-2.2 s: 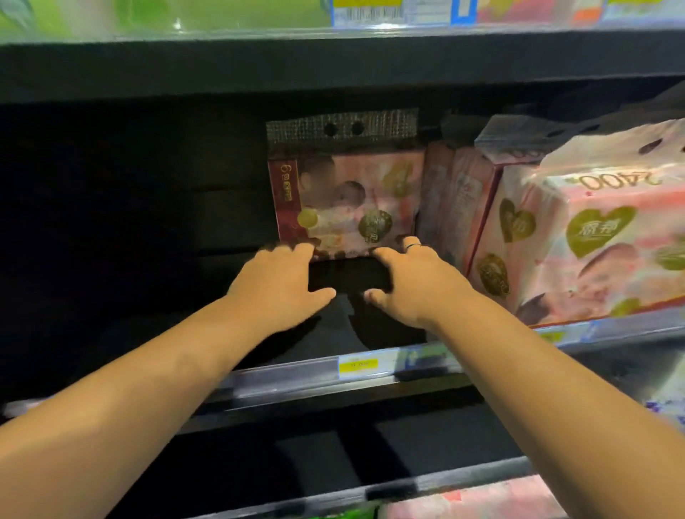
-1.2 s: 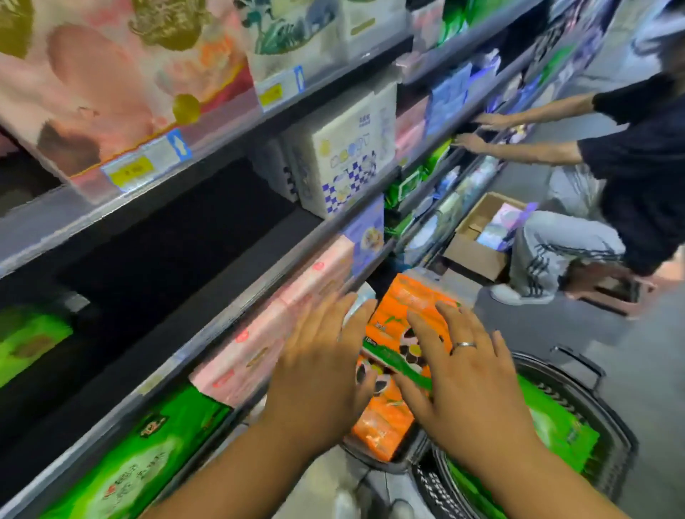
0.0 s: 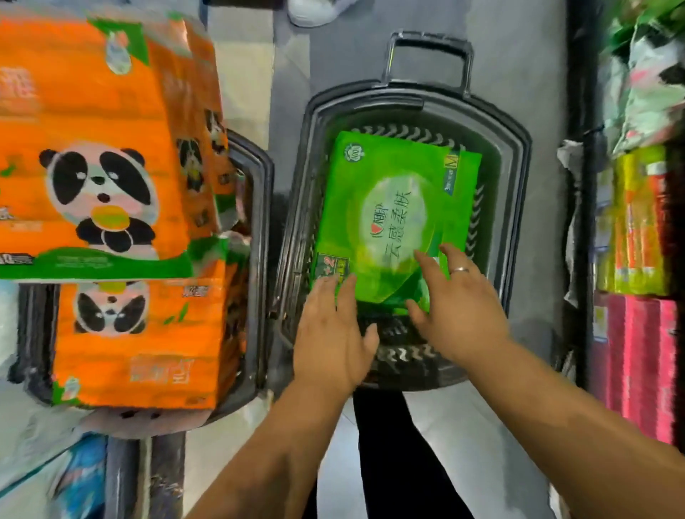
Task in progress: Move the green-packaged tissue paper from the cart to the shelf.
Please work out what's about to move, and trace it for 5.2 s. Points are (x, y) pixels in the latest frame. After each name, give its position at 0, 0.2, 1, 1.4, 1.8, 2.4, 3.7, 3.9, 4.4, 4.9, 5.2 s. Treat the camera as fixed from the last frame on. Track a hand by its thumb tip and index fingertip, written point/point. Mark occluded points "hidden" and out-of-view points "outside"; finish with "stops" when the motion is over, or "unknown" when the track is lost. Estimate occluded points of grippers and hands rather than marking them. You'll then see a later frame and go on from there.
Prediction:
green 6+2 tissue pack: (394, 223) (394, 223) (394, 225) (402, 235) (420, 272) outside hidden hidden hidden hidden hidden
left hand: (373, 320)/(346, 271) (384, 292)/(345, 260) (384, 269)/(357, 284) (380, 296)/(343, 310) (363, 345)/(324, 341) outside unknown
right hand: (409, 304)/(421, 251) (404, 245)/(415, 198) (391, 199)/(421, 141) (399, 206)/(435, 143) (432, 228)/(491, 159) (355, 463)/(489, 238) unknown

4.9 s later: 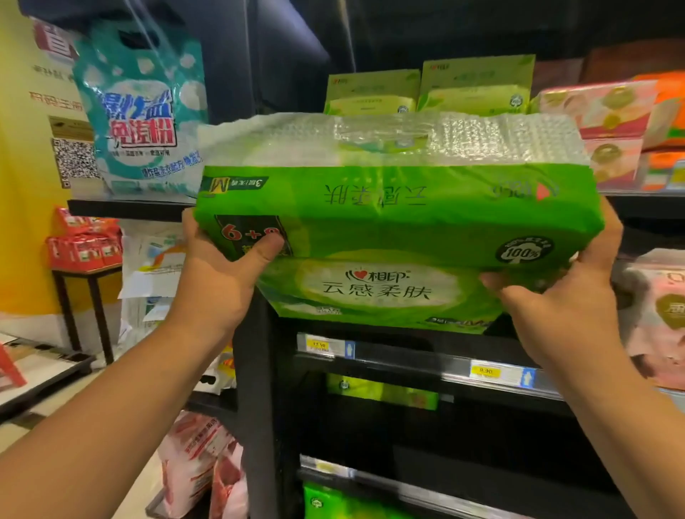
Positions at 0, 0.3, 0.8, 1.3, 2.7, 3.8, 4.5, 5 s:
green 6+2 tissue pack: (385, 262) (365, 266) (366, 294) (371, 285) (374, 268) (376, 264) stops
left hand: (279, 234)/(233, 203) (283, 258)/(240, 230) (303, 271)/(274, 250) (341, 293)/(297, 240) (360, 325)/(362, 265) (377, 317)/(390, 259) (383, 321)/(398, 262) (379, 320)/(396, 260)
right hand: (484, 276)/(572, 196) (450, 297)/(503, 247) (443, 309)/(487, 259) (417, 295)/(472, 256) (412, 272)/(455, 247) (415, 269)/(436, 261) (457, 265)/(461, 241) unknown

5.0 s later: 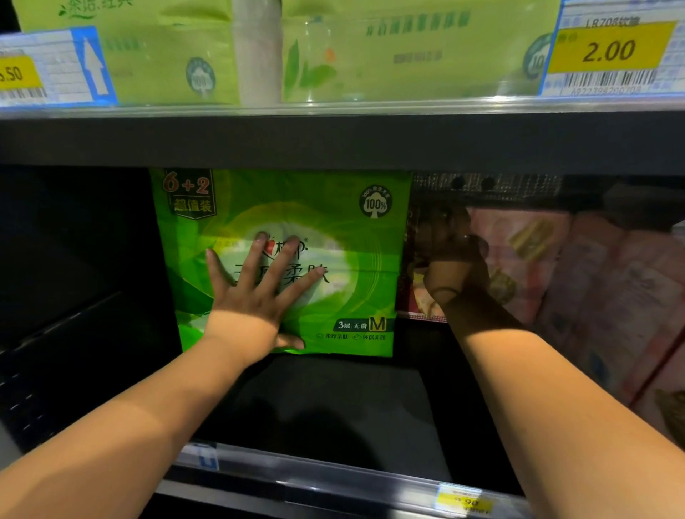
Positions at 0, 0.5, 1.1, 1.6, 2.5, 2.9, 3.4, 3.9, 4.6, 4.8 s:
green 6+2 tissue pack: (280, 263) (288, 261) (287, 261) (290, 262) (281, 274) (281, 268) (299, 256) stops
left hand: (297, 358)/(320, 261) (305, 336)/(313, 255) (302, 339)/(311, 256) (267, 270)/(186, 232) (212, 284)/(134, 272) (262, 329)/(186, 265) (242, 338)/(212, 256) (250, 285)/(230, 232) (254, 285)/(288, 240) (251, 285)/(286, 238)

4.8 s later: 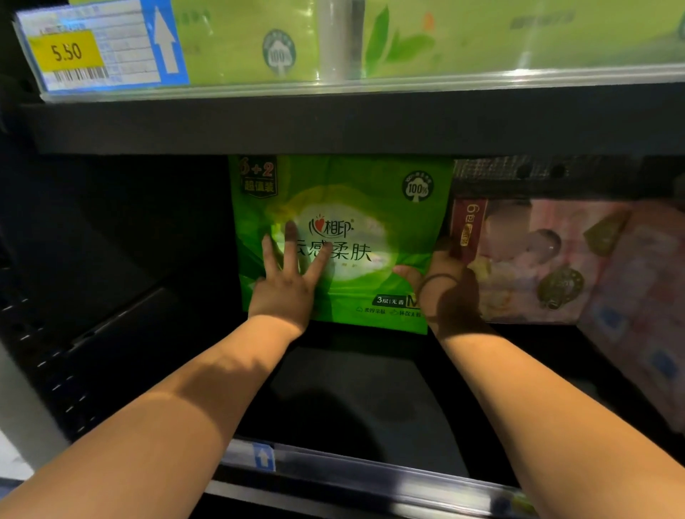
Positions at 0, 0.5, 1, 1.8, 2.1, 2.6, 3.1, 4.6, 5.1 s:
left hand: (286, 279)/(325, 230) (288, 282)/(329, 234) (301, 282)/(335, 230) (331, 327)/(335, 259) (333, 406)/(341, 303) outside unknown
right hand: (394, 259)/(439, 237) (387, 261)/(407, 221) (383, 307)/(389, 237) (388, 303)/(405, 264) (388, 379)/(426, 321) outside unknown

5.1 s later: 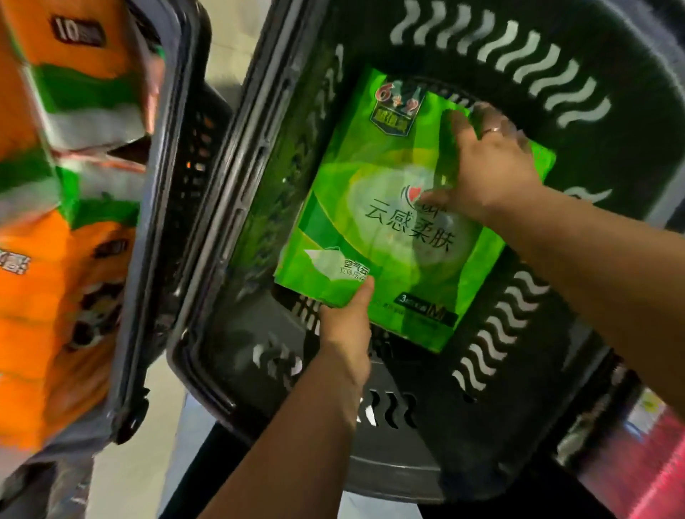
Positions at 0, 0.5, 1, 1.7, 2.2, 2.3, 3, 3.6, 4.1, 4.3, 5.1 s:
green 6+2 tissue pack: (412, 214) (412, 217) (452, 254) hidden hidden hidden hidden hidden hidden hidden hidden
left hand: (371, 275)/(347, 292) (381, 267)/(353, 289) (375, 328)/(364, 346) unknown
right hand: (418, 190)/(457, 99) (407, 188)/(464, 93) (446, 194)/(567, 24) unknown

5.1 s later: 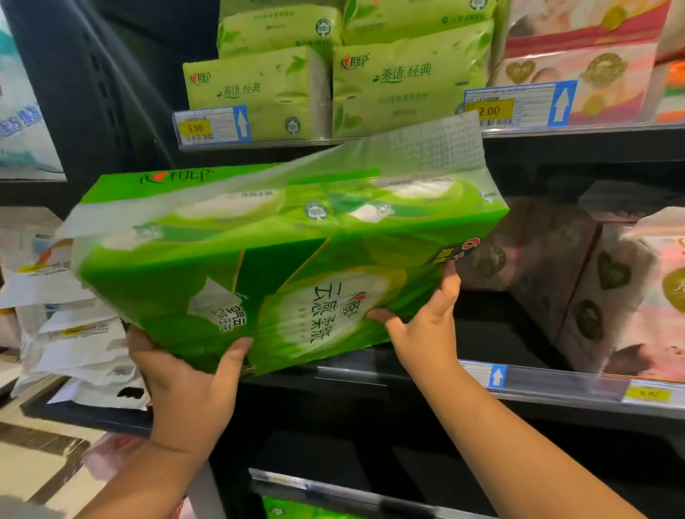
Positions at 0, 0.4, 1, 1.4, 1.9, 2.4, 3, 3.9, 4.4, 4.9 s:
green 6+2 tissue pack: (316, 289) (314, 287) (324, 273) (331, 270) (328, 260) (323, 253) (323, 243) (319, 239) stops
left hand: (244, 336)/(149, 311) (250, 346)/(165, 321) (244, 311)/(199, 262) (249, 298)/(210, 257) (257, 263)/(215, 238) (289, 302)/(243, 235) (293, 289)/(272, 225) (300, 284)/(289, 227) (339, 315)/(345, 270) (464, 469)/(485, 383)
right hand: (369, 306)/(440, 252) (366, 301)/(418, 261) (364, 290)/(408, 261) (381, 278)/(426, 264) (381, 286)/(422, 260) (370, 303)/(407, 257) (372, 294)/(390, 261) (369, 287)/(389, 259) (369, 320)/(392, 286) (484, 516)/(537, 462)

